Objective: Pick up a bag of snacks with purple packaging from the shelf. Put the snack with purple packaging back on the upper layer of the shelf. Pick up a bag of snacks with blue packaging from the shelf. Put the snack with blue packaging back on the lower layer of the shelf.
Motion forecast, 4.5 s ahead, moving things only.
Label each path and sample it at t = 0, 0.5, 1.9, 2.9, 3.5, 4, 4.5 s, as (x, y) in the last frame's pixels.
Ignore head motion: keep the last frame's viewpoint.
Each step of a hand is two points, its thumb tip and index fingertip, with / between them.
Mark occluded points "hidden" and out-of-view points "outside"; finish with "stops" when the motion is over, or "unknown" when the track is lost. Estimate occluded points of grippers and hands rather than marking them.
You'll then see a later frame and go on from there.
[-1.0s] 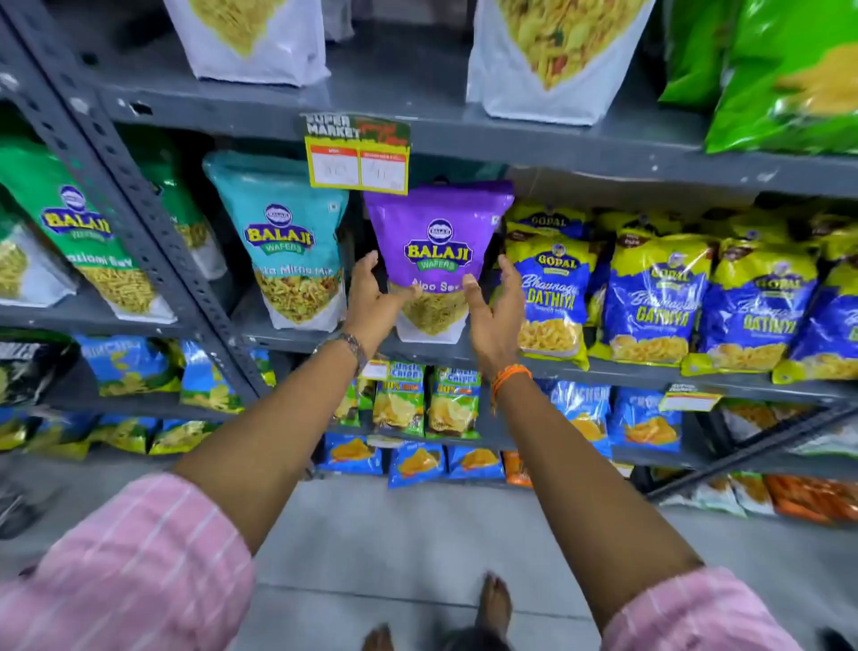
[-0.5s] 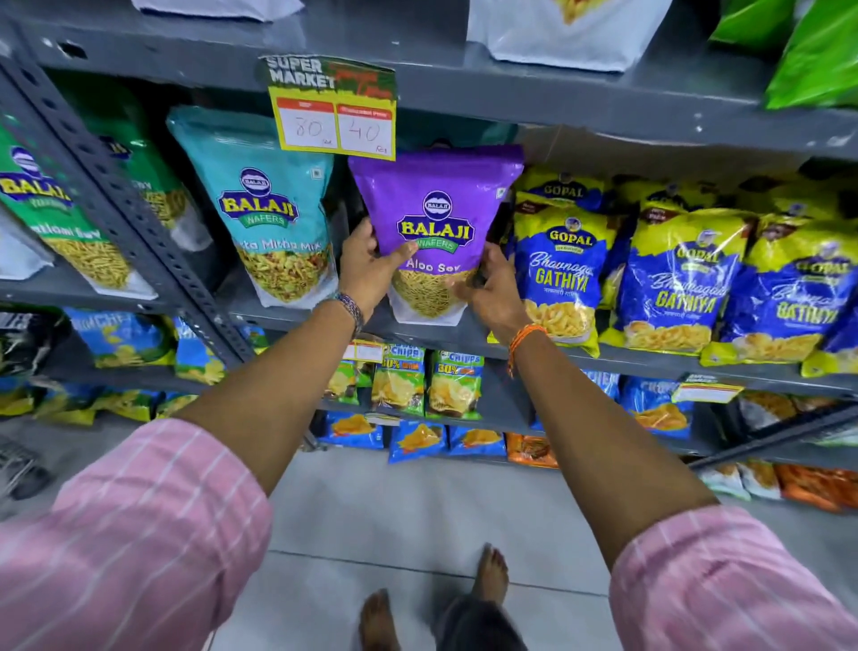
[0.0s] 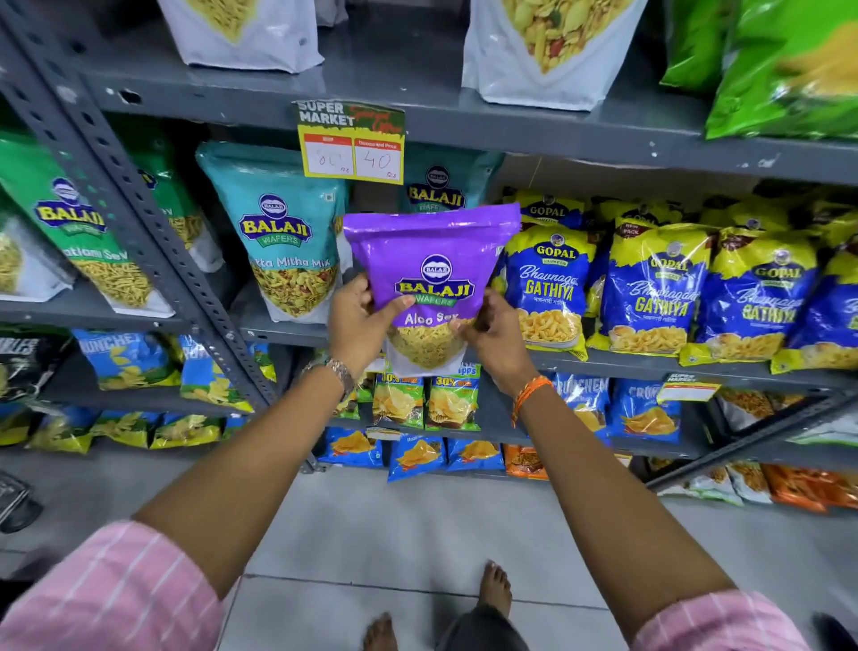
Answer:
purple Balaji Aloo Sev snack bag: (430, 290) (397, 220) outside outside stops
teal-blue Balaji Khatta Mitha Mix snack bag: (550, 43) (550, 43) (550, 43) outside (502, 188) (435, 280) (430, 260)
left hand: (409, 303)/(395, 282) (362, 222)/(343, 205) outside outside (461, 242)/(434, 185) (415, 311)/(406, 279) (410, 285)/(404, 261)
right hand: (452, 324)/(462, 297) (444, 277)/(456, 229) outside outside (515, 270)/(540, 200) (455, 319)/(465, 280) (443, 296)/(458, 267)

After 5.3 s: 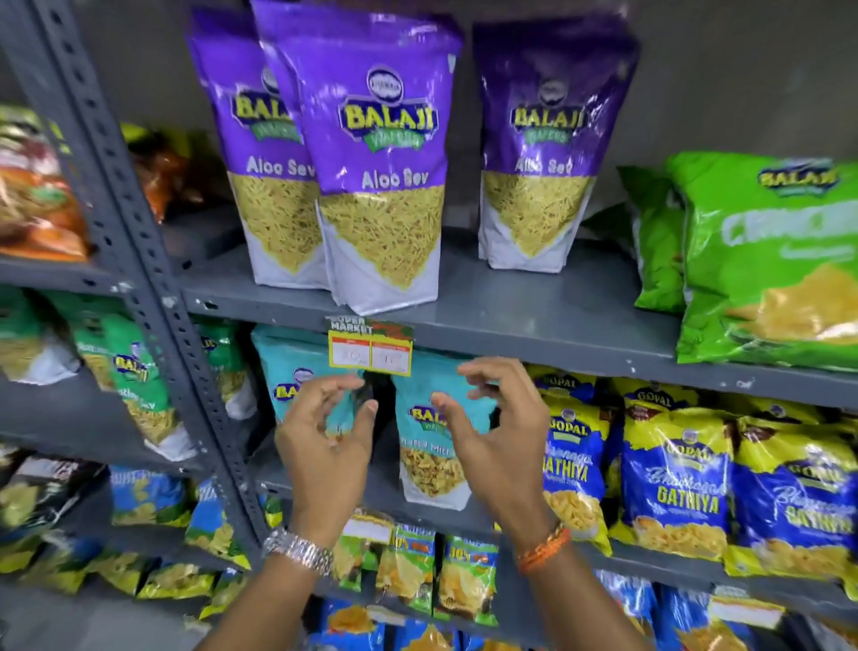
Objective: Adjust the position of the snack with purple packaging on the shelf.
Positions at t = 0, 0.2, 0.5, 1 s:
purple Balaji Aloo Sev snack bag: (379, 161) (379, 161) (376, 167) (479, 168)
left hand: (372, 401)/(361, 381) (364, 304)/(323, 254) (386, 260)/(330, 215) (455, 263)/(429, 217)
right hand: (440, 393)/(459, 372) (408, 302)/(445, 226) (410, 255)/(428, 217) (495, 250)/(520, 220)

